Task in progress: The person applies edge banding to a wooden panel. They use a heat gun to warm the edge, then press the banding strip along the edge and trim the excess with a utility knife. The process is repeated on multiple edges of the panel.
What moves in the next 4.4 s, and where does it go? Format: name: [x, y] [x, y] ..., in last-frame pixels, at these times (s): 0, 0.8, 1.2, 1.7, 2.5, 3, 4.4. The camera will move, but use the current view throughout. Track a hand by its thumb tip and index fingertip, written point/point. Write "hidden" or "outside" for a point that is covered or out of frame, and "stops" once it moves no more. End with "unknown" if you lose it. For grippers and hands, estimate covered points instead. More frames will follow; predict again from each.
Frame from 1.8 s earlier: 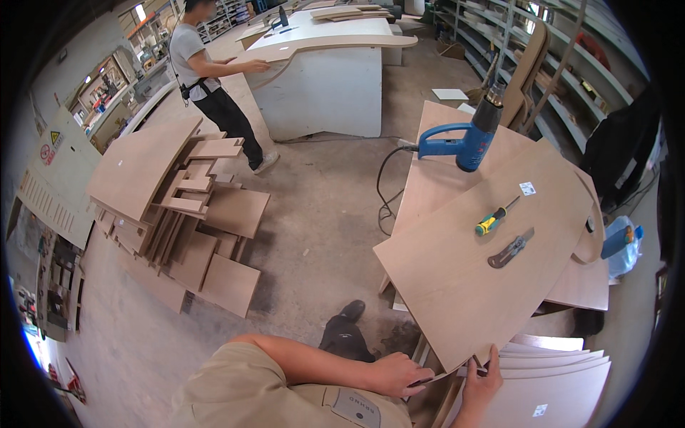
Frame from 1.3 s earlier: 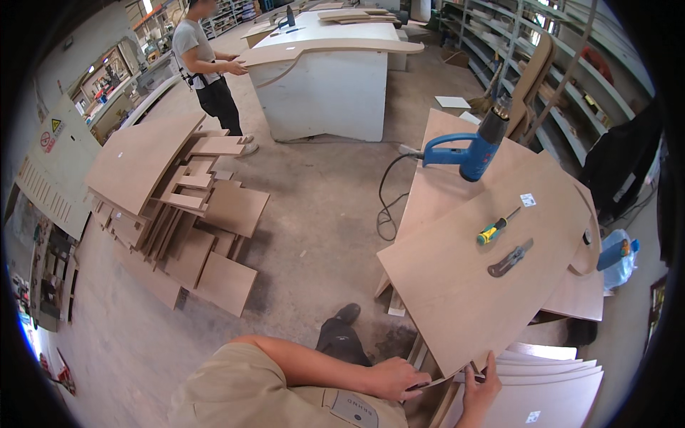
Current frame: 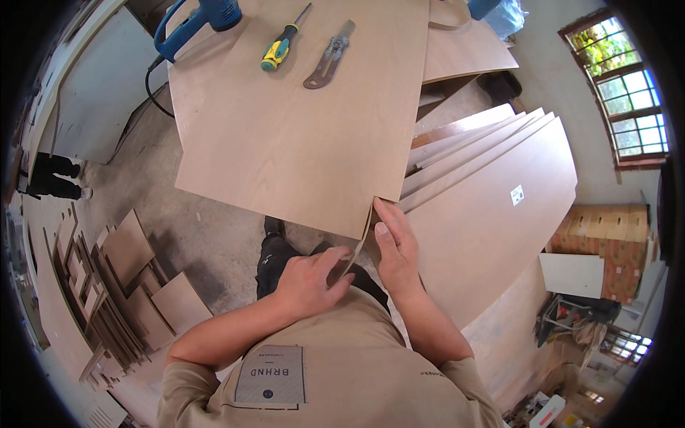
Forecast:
yellow and green screwdriver: [285, 41] [285, 41] [288, 33] [394, 269] [356, 214] [367, 226] [318, 197]
left hand: [350, 277]/[346, 251] [297, 214]/[284, 194] [288, 52]/[265, 44] [315, 302]/[336, 266] [398, 168]/[391, 159] [358, 210]/[379, 180] [317, 189]/[337, 165]
right hand: [379, 224]/[375, 202] [390, 238]/[384, 221] [412, 257]/[409, 240] [382, 259]/[384, 240] [331, 203]/[342, 195] [354, 203]/[350, 197] [292, 188]/[313, 174]

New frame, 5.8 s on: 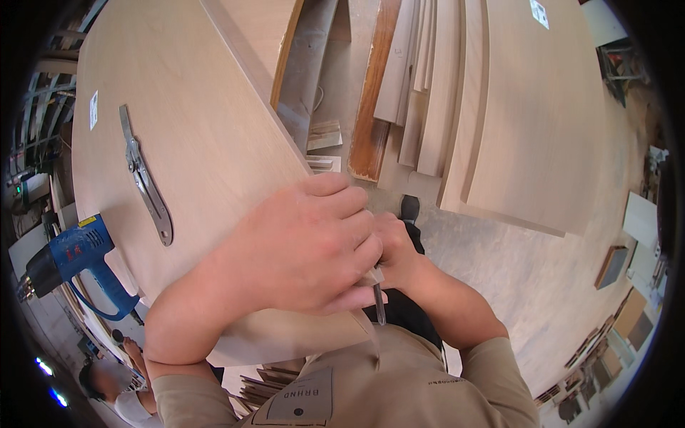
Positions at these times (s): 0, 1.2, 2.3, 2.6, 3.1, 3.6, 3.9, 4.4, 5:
yellow and green screwdriver: [378, 294] [384, 285] [390, 265] [398, 265] [396, 277] [390, 275] [389, 278] [379, 269] [390, 264]
left hand: [362, 290]/[350, 250] [402, 212]/[359, 212] [393, 198]/[352, 203] [396, 196]/[354, 202] [393, 197]/[352, 203] [394, 200]/[354, 204] [393, 203]/[355, 207] [371, 205]/[341, 213] [371, 200]/[340, 210]
right hand: [336, 284]/[333, 255] [338, 273]/[328, 229] [348, 251]/[336, 230] [354, 230]/[338, 202] [347, 263]/[334, 217] [338, 260]/[324, 209] [339, 262]/[324, 209] [335, 261]/[323, 217] [330, 258]/[328, 221]

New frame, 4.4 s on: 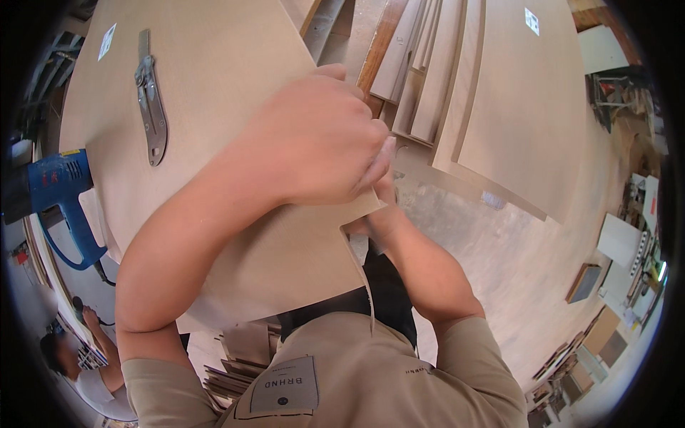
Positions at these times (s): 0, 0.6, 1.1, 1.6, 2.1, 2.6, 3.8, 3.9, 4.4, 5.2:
yellow and green screwdriver: [367, 228] [378, 222] [360, 235] [452, 222] [193, 186] [189, 177] [161, 293] stops
blue heat gun: [56, 187] [56, 187] [56, 187] [56, 187] [73, 150] [60, 281] [532, 312] [558, 184] [532, 158] [495, 127]
wood-tone edge banding strip: [364, 280] [364, 280] [364, 280] [364, 280] [364, 280] [364, 280] [364, 280] [364, 280] [348, 209] [367, 207]
left hand: [371, 145]/[341, 151] [372, 140]/[340, 148] [377, 138]/[344, 148] [395, 126]/[373, 120] [74, 189]/[74, 189] [97, 338]/[102, 324] [484, 409]/[481, 390] [476, 381]/[473, 366] [356, 287]/[334, 280] [374, 257]/[369, 268]
right hand: [321, 217]/[317, 166] [318, 211]/[321, 170] [314, 223]/[311, 183] [426, 209]/[433, 215] [223, 213]/[204, 167] [176, 173]/[160, 132] [472, 361]/[454, 308] [501, 307]/[498, 264] [535, 232]/[543, 210] [522, 199]/[528, 169]

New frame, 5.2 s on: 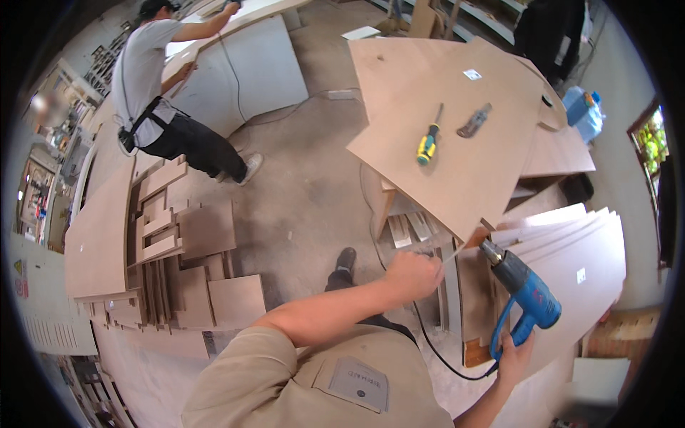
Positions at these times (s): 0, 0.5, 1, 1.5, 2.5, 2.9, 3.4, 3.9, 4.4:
blue heat gun: [524, 291] [523, 293] [522, 290] [522, 290] [519, 291] [534, 304] [536, 284] [448, 96] [344, 11]
left hand: [439, 268]/[427, 272] [433, 264]/[417, 271] [436, 266]/[420, 273] [437, 268]/[422, 275] [433, 272]/[421, 267] [429, 277]/[420, 260] [441, 295]/[432, 281] [376, 156]/[379, 139] [310, 51]/[312, 43]
right hand: [507, 335]/[521, 324] [503, 334]/[518, 326] [501, 333]/[516, 325] [502, 332]/[517, 324] [499, 335]/[515, 325] [513, 329]/[507, 326] [508, 318]/[494, 303] [480, 244]/[482, 218] [459, 273]/[469, 244]

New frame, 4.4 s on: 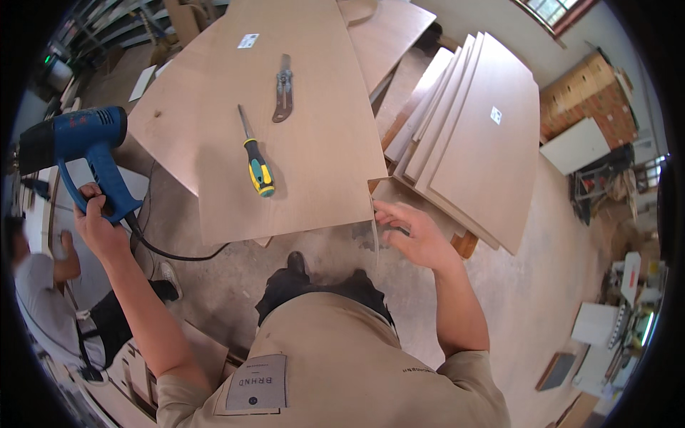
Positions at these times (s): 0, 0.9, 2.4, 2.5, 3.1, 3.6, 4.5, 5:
yellow and green screwdriver: [255, 157] [255, 157] [255, 157] [255, 157] [436, 184] [372, 203] [374, 228] [381, 238]
blue heat gun: [80, 139] [136, 83] [163, 74] stops
left hand: [98, 197]/[92, 189] [135, 134]/[131, 128] [155, 110]/[146, 110] [150, 113]/[140, 114] [308, 137]/[309, 130] [396, 153]/[382, 153] [393, 152]/[383, 150] [387, 149]/[383, 149]
right hand: [391, 236]/[376, 205] [376, 211]/[375, 202] [304, 175]/[309, 143] [285, 174]/[290, 142] [425, 193]/[426, 185] [348, 205]/[353, 193] [350, 229]/[355, 222] [345, 235]/[352, 227]

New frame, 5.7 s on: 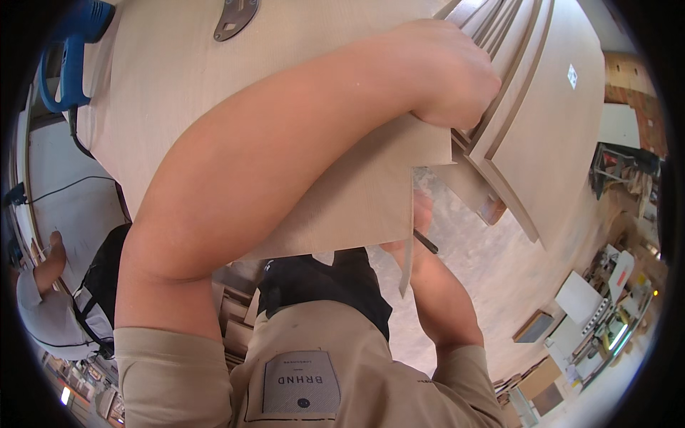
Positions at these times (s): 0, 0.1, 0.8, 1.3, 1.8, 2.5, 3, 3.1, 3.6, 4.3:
yellow and green screwdriver: [422, 239] [424, 233] [388, 215] [361, 209] [344, 179] [364, 198] [422, 208] [426, 208] [429, 230] [426, 189]
left hand: [454, 97]/[442, 95] [458, 97]/[443, 96] [461, 93]/[442, 89] [453, 93]/[433, 84] [449, 94]/[432, 88] [441, 100]/[432, 98] [456, 120]/[454, 120] [454, 120]/[453, 117] [447, 114]/[449, 110] [447, 106]/[445, 105]
right hand: [362, 211]/[369, 196] [363, 208]/[369, 194] [351, 216]/[365, 204] [339, 198]/[343, 185] [331, 176]/[327, 170] [343, 192]/[345, 135] [368, 216]/[359, 152] [366, 213]/[358, 148] [370, 214]/[370, 155] [394, 194]/[384, 176]

